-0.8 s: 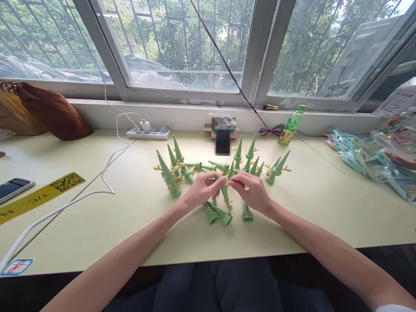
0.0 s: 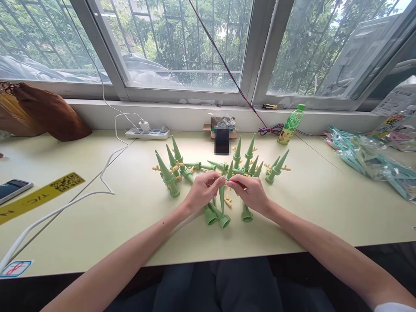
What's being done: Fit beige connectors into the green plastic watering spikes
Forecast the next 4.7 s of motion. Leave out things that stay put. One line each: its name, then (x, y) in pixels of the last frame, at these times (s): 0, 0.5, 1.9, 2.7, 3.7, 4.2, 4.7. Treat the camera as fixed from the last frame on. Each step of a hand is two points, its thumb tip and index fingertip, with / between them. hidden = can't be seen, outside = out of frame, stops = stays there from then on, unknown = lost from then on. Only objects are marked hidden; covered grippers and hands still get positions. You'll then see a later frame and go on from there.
left hand: (226, 178)/(222, 188) (224, 175)/(221, 184) (224, 181)/(224, 183) (225, 183)/(225, 183) (227, 182)/(225, 185) (229, 187)/(228, 188) (224, 178)/(224, 182)
right hand: (229, 183)/(230, 189) (228, 184)/(229, 183) (232, 180)/(229, 179) (232, 180)/(237, 192) (231, 181)/(236, 191) (233, 178)/(238, 195) (231, 181)/(227, 175)

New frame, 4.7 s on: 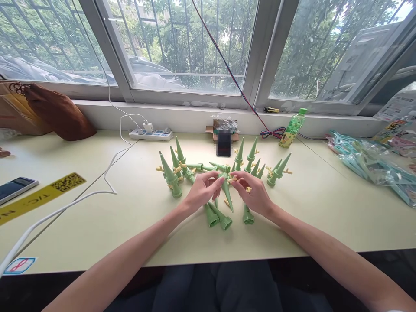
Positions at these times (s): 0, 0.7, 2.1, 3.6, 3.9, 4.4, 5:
green plastic watering spike: (227, 191) (225, 192) (226, 191) (227, 181) (228, 181) (232, 189) (231, 186)
left hand: (226, 179)/(226, 183) (228, 181)/(225, 186) (228, 188)/(229, 188) (231, 194)/(223, 201) (230, 197)/(226, 197) (223, 189)/(234, 179) (228, 183)/(223, 193)
right hand: (233, 182)/(230, 177) (232, 183)/(229, 183) (232, 179)/(241, 192) (236, 184)/(240, 195) (237, 183)/(242, 195) (237, 181)/(242, 194) (240, 179)/(240, 190)

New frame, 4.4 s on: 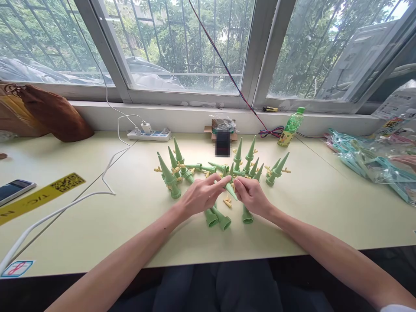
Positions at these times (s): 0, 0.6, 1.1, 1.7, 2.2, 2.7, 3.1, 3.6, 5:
green plastic watering spike: (230, 189) (229, 186) (229, 192) (230, 186) (229, 185) (230, 192) (227, 190) (222, 193) (222, 189)
left hand: (222, 189)/(232, 179) (226, 183)/(222, 193) (230, 188)/(224, 193) (224, 191)/(231, 184) (231, 191)/(229, 192) (233, 186)/(231, 190) (231, 184)/(229, 179) (231, 184)/(232, 179) (225, 181)/(219, 175)
right hand: (235, 181)/(240, 194) (238, 179)/(239, 189) (237, 181)/(241, 193) (236, 181)/(241, 195) (237, 180)/(242, 195) (236, 181)/(240, 193) (234, 180)/(240, 194) (231, 184)/(242, 196) (228, 198)/(227, 198)

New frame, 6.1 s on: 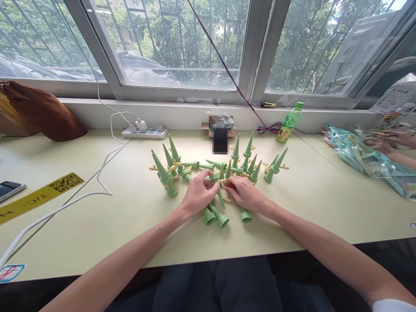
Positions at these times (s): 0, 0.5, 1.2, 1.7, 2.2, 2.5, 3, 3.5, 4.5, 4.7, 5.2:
green plastic watering spike: (219, 191) (220, 194) (217, 193) (217, 196) (219, 193) (219, 189) (220, 186) stops
left hand: (221, 183)/(216, 180) (221, 185)/(218, 185) (220, 180)/(216, 179) (221, 184)/(216, 185) (222, 184)/(216, 189) (219, 180)/(216, 186) (218, 176)/(214, 184) (219, 177)/(215, 183) (223, 182)/(221, 178) stops
right hand: (227, 187)/(229, 191) (230, 180)/(231, 185) (227, 183)/(228, 183) (229, 179)/(228, 182) (229, 178)/(229, 182) (234, 174)/(232, 177) (235, 174)/(233, 175) (230, 178)/(227, 177) (227, 178)/(228, 184) (228, 178)/(230, 186) (229, 178)/(235, 192)

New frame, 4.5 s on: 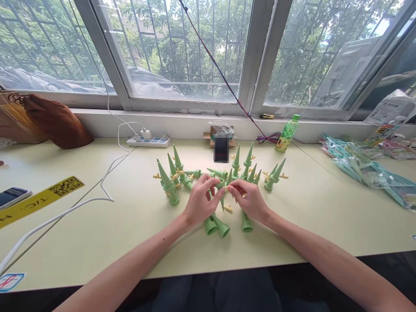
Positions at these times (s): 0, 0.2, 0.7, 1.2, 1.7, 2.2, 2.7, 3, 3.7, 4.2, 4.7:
left hand: (225, 190)/(223, 187) (227, 194)/(224, 185) (230, 196)/(226, 187) (228, 192)/(223, 187) (226, 192)/(221, 187) (226, 192)/(222, 188) (227, 192)/(222, 187) (227, 193)/(223, 188) (230, 195)/(222, 185) (230, 198)/(224, 185) (232, 199)/(224, 186)
right hand: (229, 187)/(229, 192) (229, 186)/(231, 194) (231, 186)/(237, 201) (228, 190)/(228, 189) (230, 186)/(231, 195) (229, 188)/(231, 196) (228, 190)/(228, 191) (229, 189)/(230, 194) (230, 188)/(231, 193) (230, 187)/(235, 197) (232, 187)/(242, 199)

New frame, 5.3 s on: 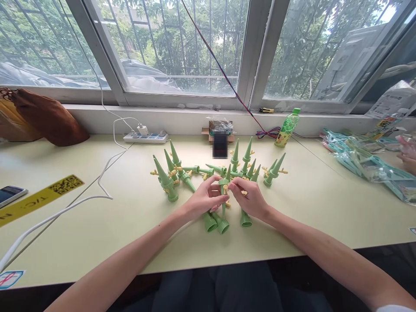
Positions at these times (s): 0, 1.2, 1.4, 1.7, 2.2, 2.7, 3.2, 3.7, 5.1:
green plastic watering spike: (223, 192) (219, 189) (219, 189) (219, 189) (219, 188) (227, 190) (204, 178) (203, 173) (203, 177)
left hand: (231, 197)/(225, 184) (227, 191)/(221, 181) (227, 191)/(221, 181) (226, 191)/(221, 181) (225, 192)/(221, 182) (224, 193)/(231, 187) (214, 179)/(213, 182) (213, 174)/(212, 175) (208, 184)/(208, 180)
right hand: (231, 185)/(232, 194) (229, 185)/(231, 191) (229, 185)/(232, 192) (229, 185)/(232, 193) (229, 184)/(231, 193) (233, 178)/(238, 191) (235, 177)/(238, 195) (228, 189)/(234, 205) (249, 168)/(245, 174)

